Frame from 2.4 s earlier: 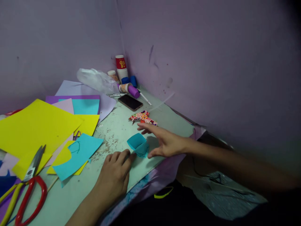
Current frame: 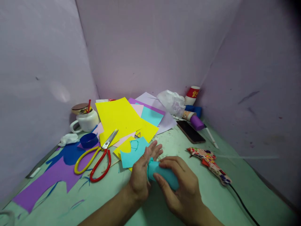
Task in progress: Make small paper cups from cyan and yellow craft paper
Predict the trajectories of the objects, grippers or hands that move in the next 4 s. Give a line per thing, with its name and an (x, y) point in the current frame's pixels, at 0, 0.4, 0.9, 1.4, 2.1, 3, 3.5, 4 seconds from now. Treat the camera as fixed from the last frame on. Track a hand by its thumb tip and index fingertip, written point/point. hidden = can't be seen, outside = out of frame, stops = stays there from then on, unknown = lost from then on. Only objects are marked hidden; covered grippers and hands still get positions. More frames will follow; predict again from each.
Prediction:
cyan paper cup: (162, 174) (162, 177) (163, 177) (164, 179) (174, 172) (159, 164) (164, 168) (159, 175)
left hand: (147, 146)/(156, 142) (152, 150)/(160, 144) (152, 151)/(162, 144) (153, 155)/(164, 146) (147, 143)/(159, 141) (149, 145)/(154, 142) (144, 145)/(148, 136) (144, 144)/(159, 141)
right hand: (160, 172)/(160, 166) (162, 175)/(160, 174) (162, 177)/(160, 176) (163, 178)/(159, 176) (171, 172)/(170, 173) (155, 170)/(158, 148) (169, 164)/(176, 160) (161, 177)/(160, 178)

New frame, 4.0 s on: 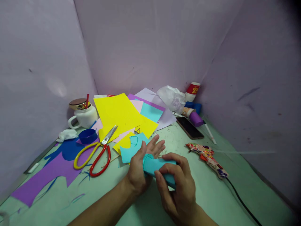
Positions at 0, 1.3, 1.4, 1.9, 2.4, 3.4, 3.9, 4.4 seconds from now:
cyan paper cup: (159, 169) (166, 171) (167, 173) (166, 175) (170, 166) (169, 167) (169, 170) (172, 181)
floral patterned glue gun: (206, 156) (206, 156) (206, 156) (206, 156) (206, 156) (206, 156) (205, 154) (207, 147)
left hand: (144, 140)/(159, 137) (152, 146)/(166, 146) (153, 148)/(169, 149) (153, 149)/(169, 151) (158, 147)/(163, 142) (153, 145)/(163, 147) (155, 145)/(164, 148) (159, 148)/(165, 150)
right hand: (162, 172)/(161, 172) (178, 220)/(184, 207) (173, 225)/(173, 206) (174, 214)/(166, 203) (175, 177)/(168, 162) (217, 181)/(211, 168) (206, 159)/(208, 158) (202, 158)/(198, 155)

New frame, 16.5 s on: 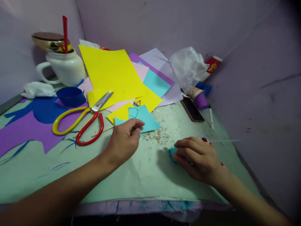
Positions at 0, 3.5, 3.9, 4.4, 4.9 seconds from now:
cyan paper cup: (176, 155) (176, 159) (184, 160) stops
left hand: (142, 129)/(145, 127) (161, 156)/(168, 129) (163, 162)/(172, 150) (164, 163)/(172, 156) (168, 160)/(175, 150)
right hand: (177, 154)/(177, 158) (206, 174)/(210, 161) (182, 173)/(192, 141) (183, 169)/(190, 141) (186, 166)/(188, 141)

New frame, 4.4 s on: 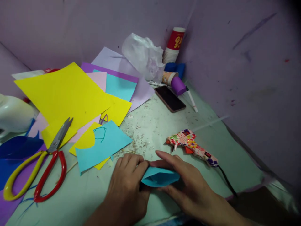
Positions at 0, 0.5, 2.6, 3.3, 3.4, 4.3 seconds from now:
cyan paper cup: (160, 176) (161, 176) (156, 184) (166, 178) stops
floral patterned glue gun: (190, 144) (190, 144) (190, 144) (190, 144) (190, 144) (206, 132)
left hand: (145, 180)/(151, 170) (148, 177)/(153, 162) (140, 178)/(146, 165) (137, 175)/(139, 160) (139, 178)/(142, 161) (143, 180)/(142, 164)
right hand: (162, 186)/(158, 154) (165, 179)/(158, 152) (176, 201)/(155, 181) (204, 174)/(209, 147) (209, 164)/(215, 143) (219, 146)/(215, 134)

